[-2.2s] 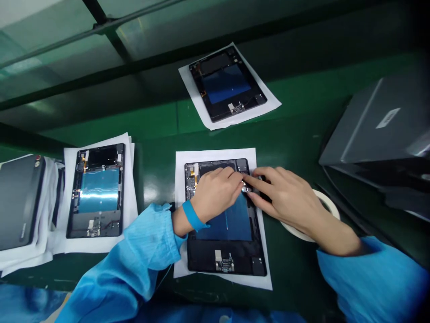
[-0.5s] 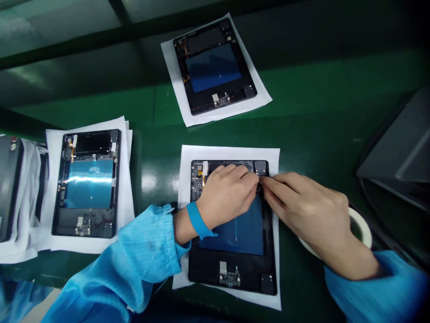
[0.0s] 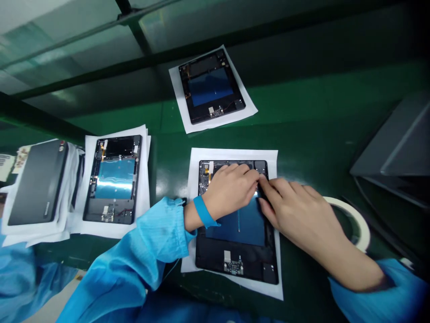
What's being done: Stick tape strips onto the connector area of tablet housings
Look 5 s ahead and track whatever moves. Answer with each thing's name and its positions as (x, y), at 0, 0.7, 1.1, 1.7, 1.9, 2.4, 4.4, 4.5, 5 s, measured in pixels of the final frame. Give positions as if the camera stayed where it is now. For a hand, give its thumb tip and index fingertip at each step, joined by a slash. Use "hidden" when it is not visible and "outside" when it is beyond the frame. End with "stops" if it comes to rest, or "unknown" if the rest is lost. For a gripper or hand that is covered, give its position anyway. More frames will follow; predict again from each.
black tablet housing on white sheet: (211, 87) (202, 89) (206, 90) (237, 110) (259, 201) (238, 216) (239, 225) stops
small tape strip: hidden hidden hidden hidden hidden hidden (277, 223) (243, 192) (213, 170)
left hand: (256, 184)/(250, 185) (197, 121)/(200, 121) (202, 112)/(197, 116) (210, 143)/(201, 144) (246, 282)/(244, 264) (221, 285)/(234, 280) (220, 209)/(213, 193) (218, 196)/(213, 178) (219, 194)/(214, 179)
right hand: (263, 197)/(261, 179) (269, 199)/(263, 187) (269, 198)/(265, 186) (279, 195)/(278, 175) (303, 190)/(305, 172) outside (295, 232)/(292, 224) (247, 198)/(241, 191) (221, 173)/(219, 168)

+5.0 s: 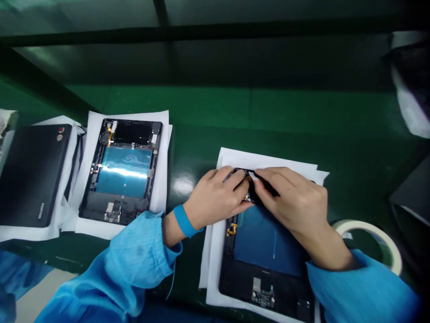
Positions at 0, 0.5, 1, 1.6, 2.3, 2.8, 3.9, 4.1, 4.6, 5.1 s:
small tape strip: hidden hidden hidden hidden outside outside (354, 212) (343, 212) (378, 219) (367, 222)
left hand: (251, 202)/(244, 183) (253, 203)/(245, 184) (252, 203)/(244, 185) (252, 203)/(242, 186) (249, 192)/(251, 175) (249, 190)/(250, 173) (297, 216)/(283, 203) (310, 210)/(294, 202) (315, 206)/(301, 207) (319, 210)/(307, 209)
right hand: (258, 179)/(257, 173) (256, 181)/(255, 176) (256, 180)/(255, 177) (254, 180)/(252, 175) (290, 214)/(276, 199) outside (336, 213)/(324, 199) (322, 213)/(314, 197) (335, 216)/(320, 195) (325, 216)/(316, 195)

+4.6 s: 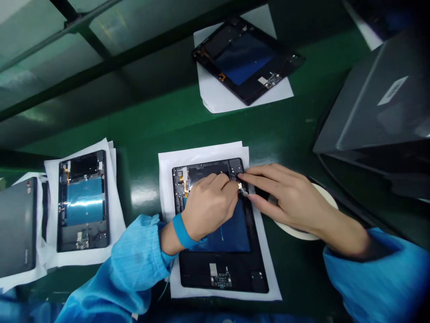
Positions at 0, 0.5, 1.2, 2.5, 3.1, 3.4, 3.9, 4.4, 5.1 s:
black tablet housing on white sheet: (217, 227) (217, 227) (217, 227) (217, 227) (217, 227) (217, 227) (217, 227) (221, 235) (151, 219)
black tablet housing on white sheet: (246, 59) (246, 59) (246, 59) (246, 59) (246, 59) (246, 59) (246, 59) (246, 59) (150, 108)
small tape strip: (245, 193) (243, 197) (235, 203) (225, 183) (224, 182) (224, 182) hidden hidden (105, 167)
left hand: (236, 189)/(233, 191) (238, 191)/(237, 191) (232, 184)/(233, 188) (231, 185)/(229, 189) (232, 185)/(228, 190) (232, 185)/(228, 190) (227, 197)/(227, 194) (183, 247)/(189, 235) unknown
right hand: (249, 193)/(240, 177) (246, 194)/(240, 178) (244, 203)/(239, 185) (243, 186)/(239, 179) (243, 186)/(239, 183) (241, 186)/(239, 184) (239, 199)/(237, 183) (241, 212)/(230, 192) (163, 146)/(162, 133)

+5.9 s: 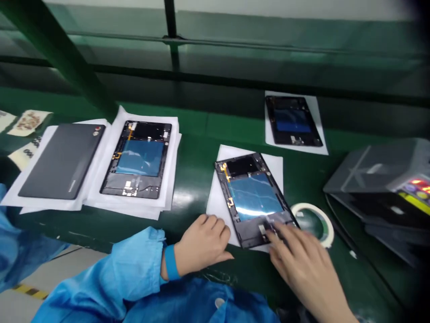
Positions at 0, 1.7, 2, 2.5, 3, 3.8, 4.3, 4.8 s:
small tape strip: hidden hidden (258, 166) (230, 154) (227, 155) (235, 154) stops
left hand: (232, 260)/(223, 233) (222, 239)/(215, 236) (238, 199)/(231, 194) (233, 181)/(229, 164) (233, 180)/(228, 166) (232, 173)/(231, 159) stops

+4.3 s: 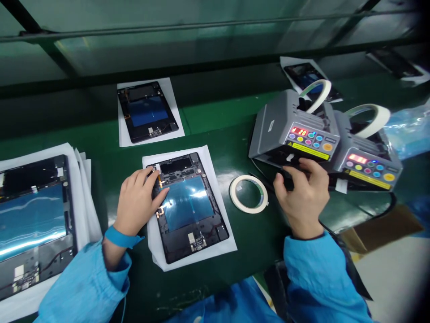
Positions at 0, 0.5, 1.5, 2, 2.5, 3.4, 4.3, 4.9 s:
small tape strip: (290, 157) (292, 159) (203, 177) (205, 176) (202, 181) (199, 176) (195, 172) (196, 171)
left hand: (166, 188)/(161, 173) (167, 189)/(161, 174) (200, 176)/(196, 178) (197, 176)/(196, 178) (195, 180)/(194, 179) (193, 184)/(195, 177) (193, 183)/(195, 177) (196, 186)/(195, 177)
right hand: (280, 177)/(286, 164) (295, 171)/(292, 159) (206, 179)/(199, 171) (208, 176)/(201, 171) (206, 182)/(200, 174) (207, 177)/(201, 171) (204, 175)/(201, 174) (205, 183)/(198, 173)

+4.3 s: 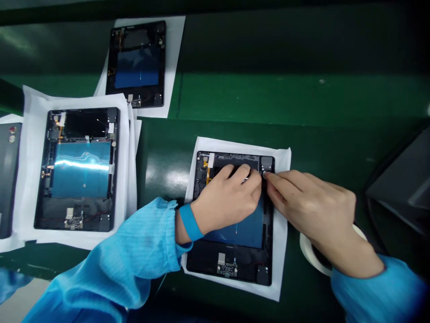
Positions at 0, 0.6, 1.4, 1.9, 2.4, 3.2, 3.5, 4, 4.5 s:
black tablet housing on white sheet: (136, 66) (136, 66) (91, 77) (124, 68) (238, 256) (238, 222) (238, 226) stops
small tape strip: (265, 176) (266, 174) (252, 184) (243, 190) hidden hidden hidden hidden hidden
small tape strip: hidden hidden hidden hidden outside outside outside (292, 199) (302, 189)
left hand: (255, 191)/(257, 180) (256, 195)/(257, 180) (214, 213)/(213, 213) (216, 213)/(214, 208) (214, 319)/(229, 296) (210, 274)/(226, 267) (221, 286)/(228, 271) (249, 221)/(241, 216) (273, 190)/(265, 194)
right hand: (275, 184)/(269, 179) (269, 194)/(263, 176) (128, 114)/(130, 115) (162, 94)/(167, 95) unknown

